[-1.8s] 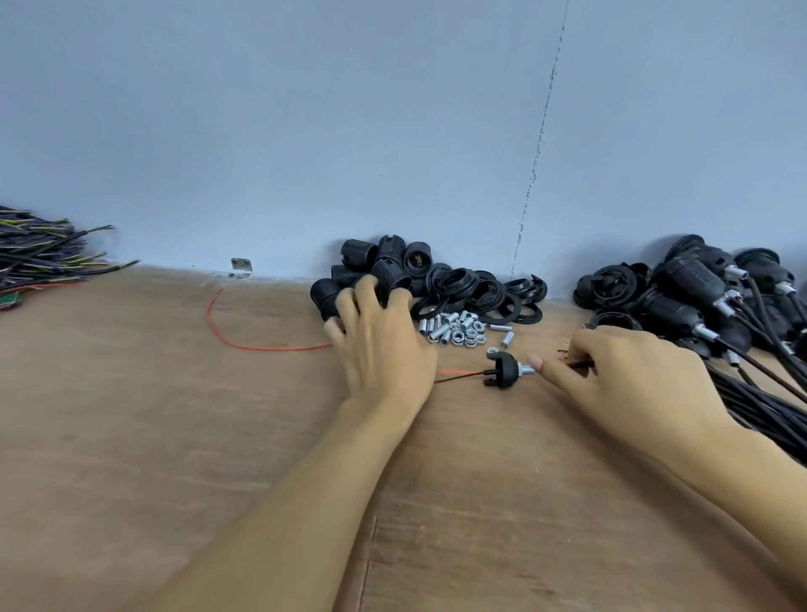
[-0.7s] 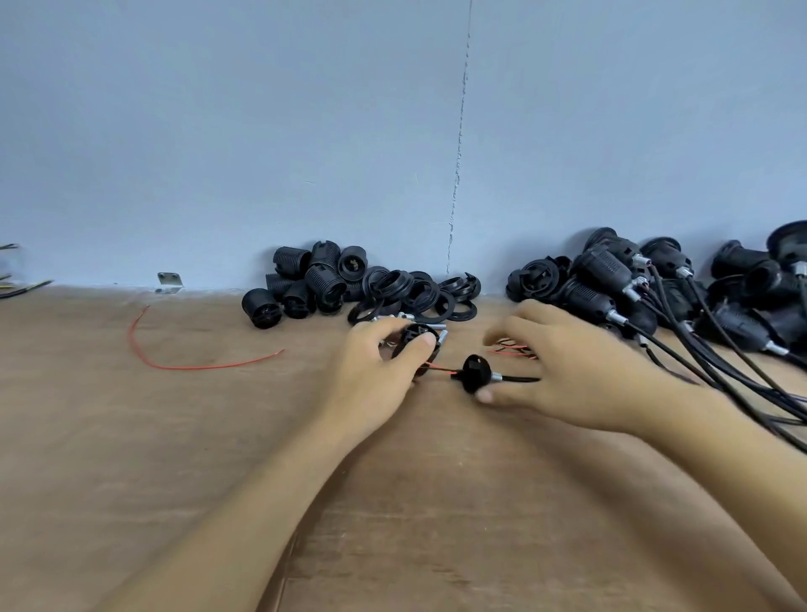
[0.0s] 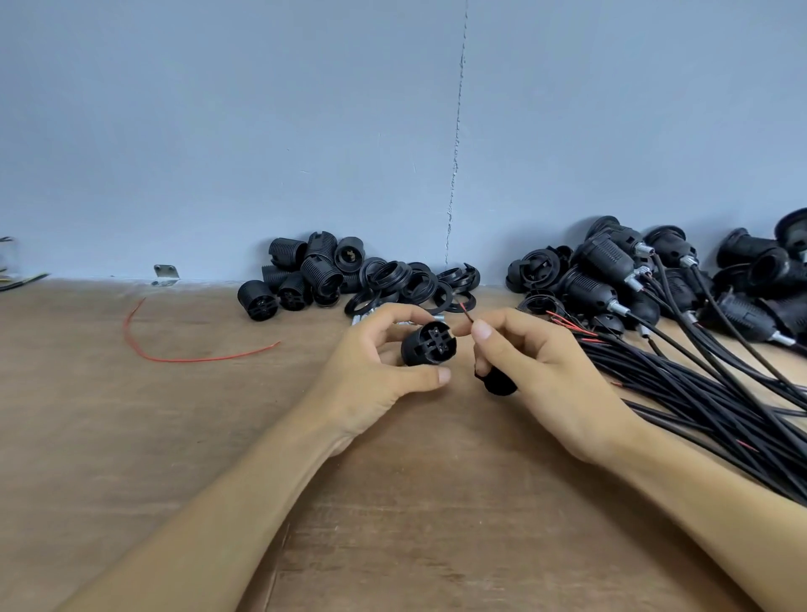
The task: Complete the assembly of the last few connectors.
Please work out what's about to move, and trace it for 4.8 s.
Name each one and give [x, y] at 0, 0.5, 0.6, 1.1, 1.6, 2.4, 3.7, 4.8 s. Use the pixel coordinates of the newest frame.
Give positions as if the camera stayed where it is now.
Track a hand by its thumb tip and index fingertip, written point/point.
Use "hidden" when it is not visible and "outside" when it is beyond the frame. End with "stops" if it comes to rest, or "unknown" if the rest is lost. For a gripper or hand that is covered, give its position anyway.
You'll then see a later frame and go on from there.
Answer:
black threaded lamp socket body: [429, 344] [430, 345] [430, 344] [435, 339] [432, 336] [430, 342] [437, 350] [441, 364]
black cable with socket cap: [499, 379] [508, 400] [509, 397] [510, 388] [513, 393] [510, 392] [521, 368] [517, 372]
left hand: [449, 382]/[436, 326] [449, 378]/[431, 326] [450, 376]/[430, 325] [454, 363]/[434, 317] [455, 356]/[430, 314] [448, 362]/[438, 321] [464, 363]/[435, 331] [476, 382]/[445, 347]
right hand: [477, 327]/[452, 340] [475, 323]/[471, 349] [478, 322]/[471, 342] [478, 331]/[475, 341] [464, 340]/[466, 350] [462, 350]/[471, 359] [466, 356]/[480, 371] [470, 363]/[474, 379]

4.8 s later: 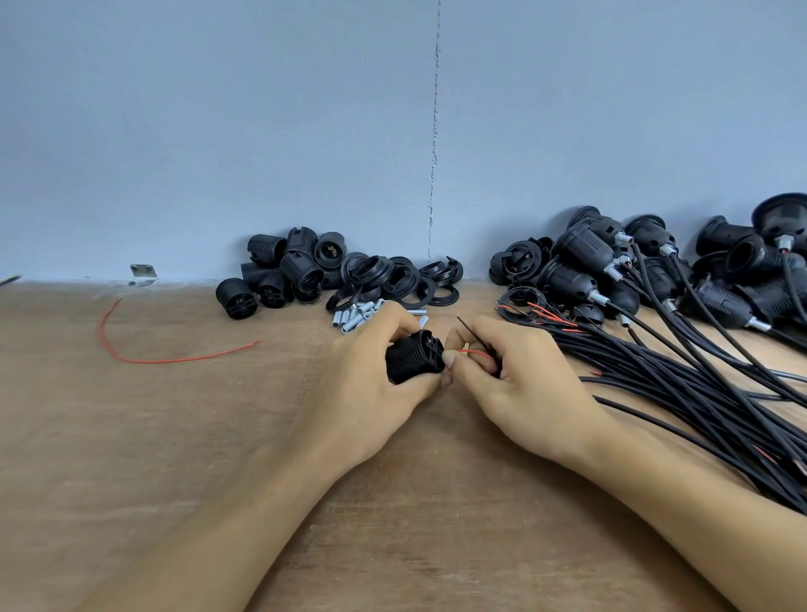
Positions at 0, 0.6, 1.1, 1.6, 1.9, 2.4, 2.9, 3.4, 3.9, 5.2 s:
black threaded lamp socket body: [414, 357] [415, 361] [412, 333] [413, 336] [412, 341] [414, 343] [417, 345] [413, 344] [417, 354] [416, 360]
left hand: [454, 375]/[423, 341] [449, 381]/[425, 344] [443, 354]/[429, 308] [452, 354]/[433, 314] [448, 355]/[433, 320] [453, 359]/[434, 321] [465, 355]/[429, 323] [455, 353]/[427, 326] [461, 363]/[431, 338] [458, 373]/[440, 343]
right hand: [448, 356]/[451, 372] [449, 362]/[455, 376] [455, 336]/[453, 344] [448, 340]/[448, 356] [449, 339]/[458, 364] [453, 338]/[456, 360] [453, 335]/[452, 351] [447, 340]/[447, 353] [448, 343]/[464, 362] [454, 355]/[451, 363]

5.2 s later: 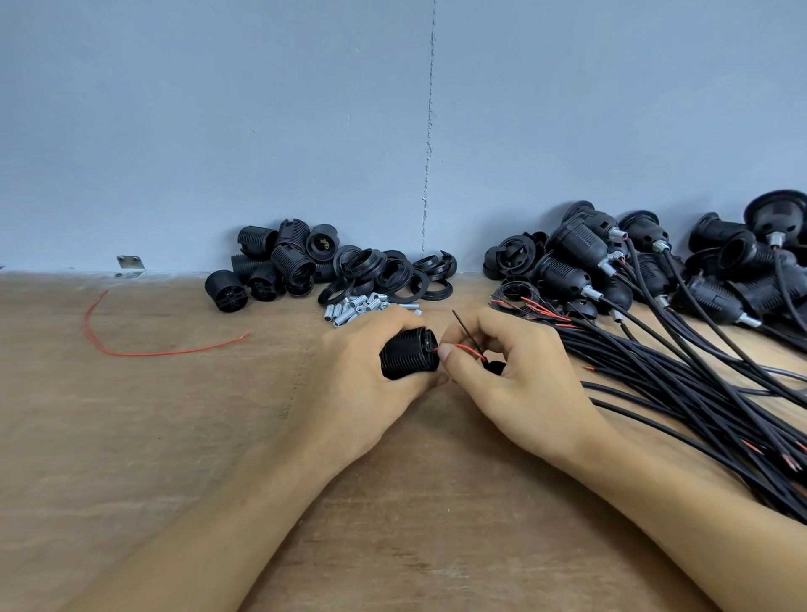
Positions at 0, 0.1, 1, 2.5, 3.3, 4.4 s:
black cable with socket cap: [494, 367] [494, 367] [491, 367] [489, 385] [490, 387] [483, 394]
left hand: [451, 367]/[433, 336] [452, 368]/[429, 337] [454, 381]/[429, 347] [437, 374]/[427, 310] [426, 382]/[437, 324] [444, 381]/[437, 321]
right hand: [446, 348]/[444, 356] [445, 348]/[445, 359] [444, 354]/[447, 369] stops

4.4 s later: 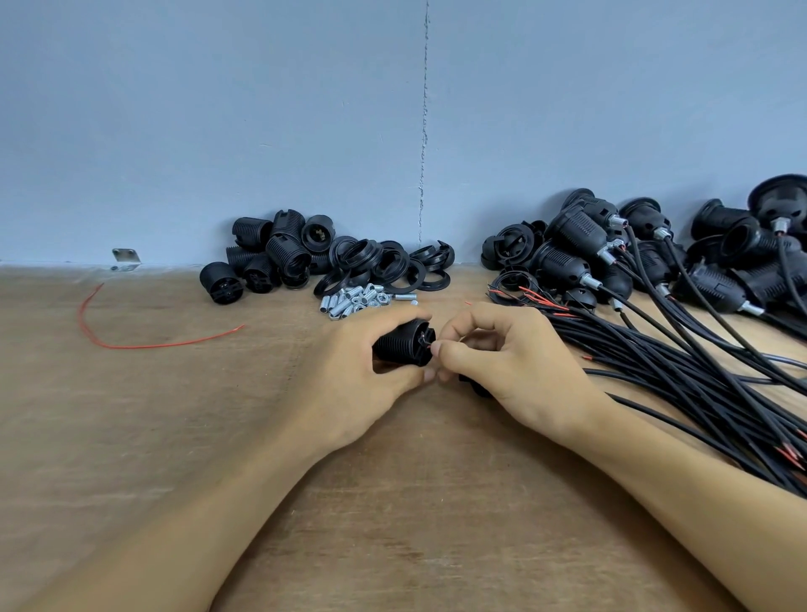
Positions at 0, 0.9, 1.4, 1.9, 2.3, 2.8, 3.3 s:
black cable with socket cap: [478, 384] [486, 388] [485, 370] [485, 352] [484, 354] [476, 361] [483, 358]
left hand: [439, 371]/[432, 311] [407, 365]/[439, 321] [412, 361]/[434, 317] [431, 366]/[421, 307] [437, 369]/[430, 321] [435, 364]/[433, 328] [441, 365]/[427, 338]

